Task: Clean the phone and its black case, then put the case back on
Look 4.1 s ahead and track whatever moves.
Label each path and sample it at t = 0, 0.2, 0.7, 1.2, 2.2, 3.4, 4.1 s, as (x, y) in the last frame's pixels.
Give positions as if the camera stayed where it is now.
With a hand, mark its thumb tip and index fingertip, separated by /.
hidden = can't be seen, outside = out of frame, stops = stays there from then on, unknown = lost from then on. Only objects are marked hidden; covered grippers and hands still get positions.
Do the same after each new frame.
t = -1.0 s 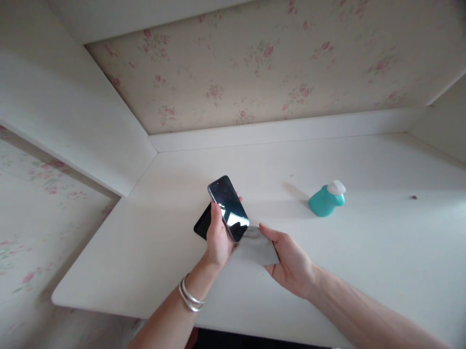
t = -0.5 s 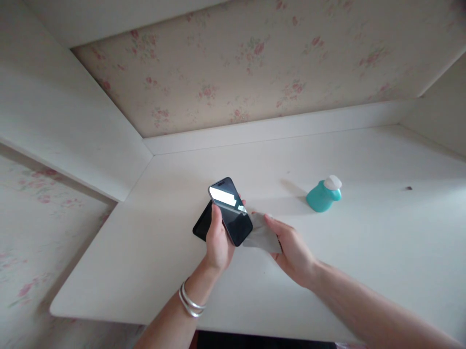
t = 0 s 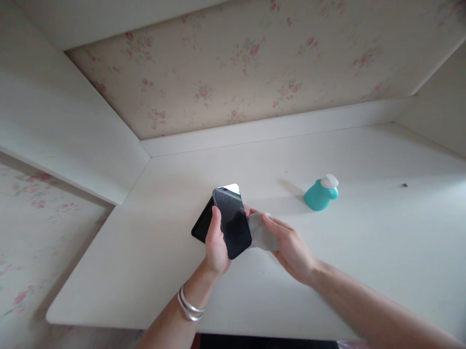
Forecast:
purple smartphone: (232, 220) (236, 220) (247, 225) (258, 246) (242, 222) (242, 203) (233, 210)
grey cleaning cloth: (262, 232) (262, 231) (274, 218) (268, 209) (243, 244) (259, 234) (253, 237)
left hand: (216, 204)/(245, 208) (223, 205)/(246, 202) (232, 206)/(257, 204) (252, 219)/(277, 237) (225, 203)/(255, 212) (234, 205)/(235, 194) (227, 205)/(229, 201)
right hand: (261, 212)/(245, 213) (260, 212)/(246, 212) (275, 201)/(261, 196) (275, 218)/(256, 205) (247, 290)/(218, 284) (263, 217)/(259, 225) (257, 239)/(243, 223)

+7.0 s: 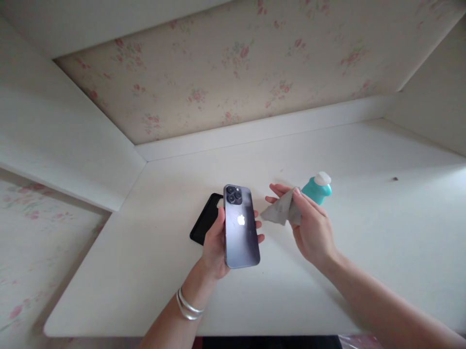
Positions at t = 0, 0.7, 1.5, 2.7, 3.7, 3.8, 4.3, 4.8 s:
purple smartphone: (241, 226) (248, 231) (251, 235) (253, 236) (236, 223) (234, 223) (233, 222) (250, 240)
grey cleaning cloth: (282, 209) (268, 219) (277, 204) (282, 201) (234, 246) (233, 244) (235, 240) (246, 228)
left hand: (223, 205)/(250, 208) (250, 224)/(251, 213) (255, 230)/(251, 213) (242, 219)/(256, 209) (216, 217)/(247, 217) (215, 217)/(246, 217) (214, 221)/(244, 216) (241, 230)/(250, 221)
right hand: (294, 188)/(276, 188) (273, 195)/(260, 199) (277, 198)/(275, 203) (294, 194)/(278, 195) (249, 295)/(226, 283) (248, 292)/(225, 284) (254, 286)/(230, 277) (253, 287)/(232, 254)

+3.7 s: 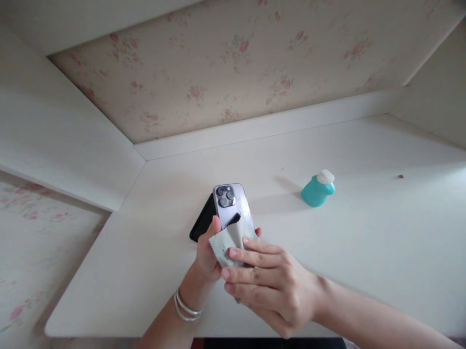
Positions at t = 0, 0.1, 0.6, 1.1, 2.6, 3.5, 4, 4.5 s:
purple smartphone: (236, 223) (234, 223) (233, 223) (251, 240) (224, 220) (229, 221) (226, 228) (229, 224)
grey cleaning cloth: (234, 247) (233, 245) (235, 241) (246, 228) (239, 231) (235, 239) (237, 234) (235, 234)
left hand: (216, 217)/(248, 217) (215, 217)/(247, 217) (214, 221)/(244, 216) (242, 230)/(251, 221) (205, 207)/(235, 203) (226, 217)/(222, 196) (211, 211)/(229, 204) (219, 216)/(219, 196)
right hand: (250, 297)/(226, 285) (249, 295)/(225, 286) (254, 289)/(229, 279) (254, 290)/(232, 256) (246, 287)/(234, 265) (251, 269)/(235, 248) (253, 262)/(237, 242) (254, 268)/(235, 244)

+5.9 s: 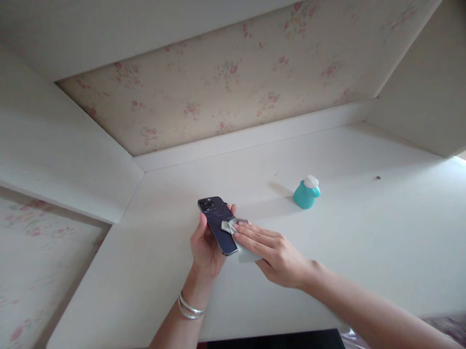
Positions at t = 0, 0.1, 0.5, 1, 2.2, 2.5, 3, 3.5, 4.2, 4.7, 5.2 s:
purple smartphone: (219, 224) (218, 224) (222, 224) (224, 227) (243, 210) (242, 212) (239, 219) (236, 221) (254, 222) (257, 206) (256, 204)
black phone case: (198, 230) (198, 230) (198, 230) (198, 230) (198, 230) (210, 222) (223, 222) (233, 224) (254, 224) (257, 207) (256, 205)
grey cleaning cloth: (240, 238) (240, 239) (273, 261) (302, 246) (314, 237) stops
left hand: (205, 213)/(220, 205) (203, 213)/(217, 204) (204, 212)/(216, 203) (210, 214)/(217, 203) (216, 210)/(217, 205) (213, 221)/(202, 209) (219, 210)/(224, 213) (226, 212)/(231, 215) (240, 219)/(250, 222) (260, 231)/(255, 224) (256, 229)/(250, 222)
right hand: (259, 251)/(233, 234) (263, 253)/(234, 237) (285, 262)/(267, 251) (309, 226)/(303, 215) (252, 205)/(244, 201) (252, 207)/(244, 202) (249, 212)/(240, 206) (247, 216)/(241, 211) (265, 191)/(259, 198) (276, 183)/(271, 188) (262, 197)/(266, 185)

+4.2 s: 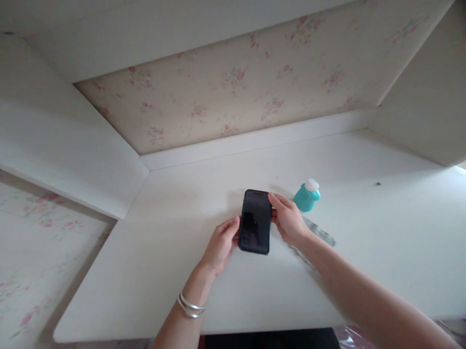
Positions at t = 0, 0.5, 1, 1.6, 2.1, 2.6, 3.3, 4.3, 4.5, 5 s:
purple smartphone: (255, 221) (258, 206) (258, 205) (261, 212) (266, 214) (265, 228) (230, 215) stops
black phone case: (255, 223) (258, 207) (258, 205) (261, 212) (266, 214) (265, 229) (230, 216) stops
grey cleaning cloth: (315, 236) (315, 236) (315, 236) (315, 236) (315, 236) (315, 236) (308, 246) (307, 240) stops
left hand: (242, 218)/(252, 221) (260, 231)/(256, 224) (257, 229)/(251, 222) (243, 221)/(262, 223) (253, 229)/(262, 226) (251, 234)/(260, 231) (223, 226)/(226, 225) (231, 237)/(221, 224) (229, 237)/(221, 225) (252, 272)/(239, 296)
right hand: (267, 193)/(261, 199) (277, 186)/(272, 190) (264, 198)/(268, 187) (280, 189)/(250, 194) (281, 189)/(247, 198) (267, 194)/(265, 199) (295, 228)/(288, 229) (320, 238)/(314, 238) (315, 244)/(310, 244) (262, 271)/(290, 295)

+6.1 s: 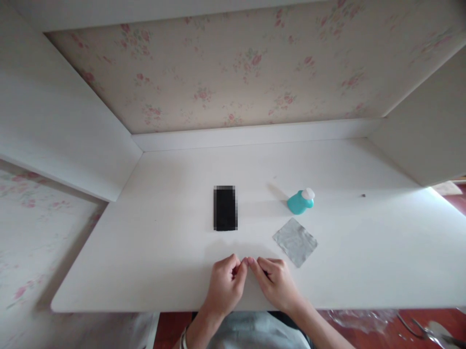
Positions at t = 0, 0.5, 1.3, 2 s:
left hand: (245, 262)/(236, 279) (245, 261)/(237, 277) (208, 246)/(211, 257) (203, 258)/(204, 270)
right hand: (250, 263)/(265, 280) (249, 262)/(261, 281) (244, 230)/(244, 222) (218, 212)/(226, 186)

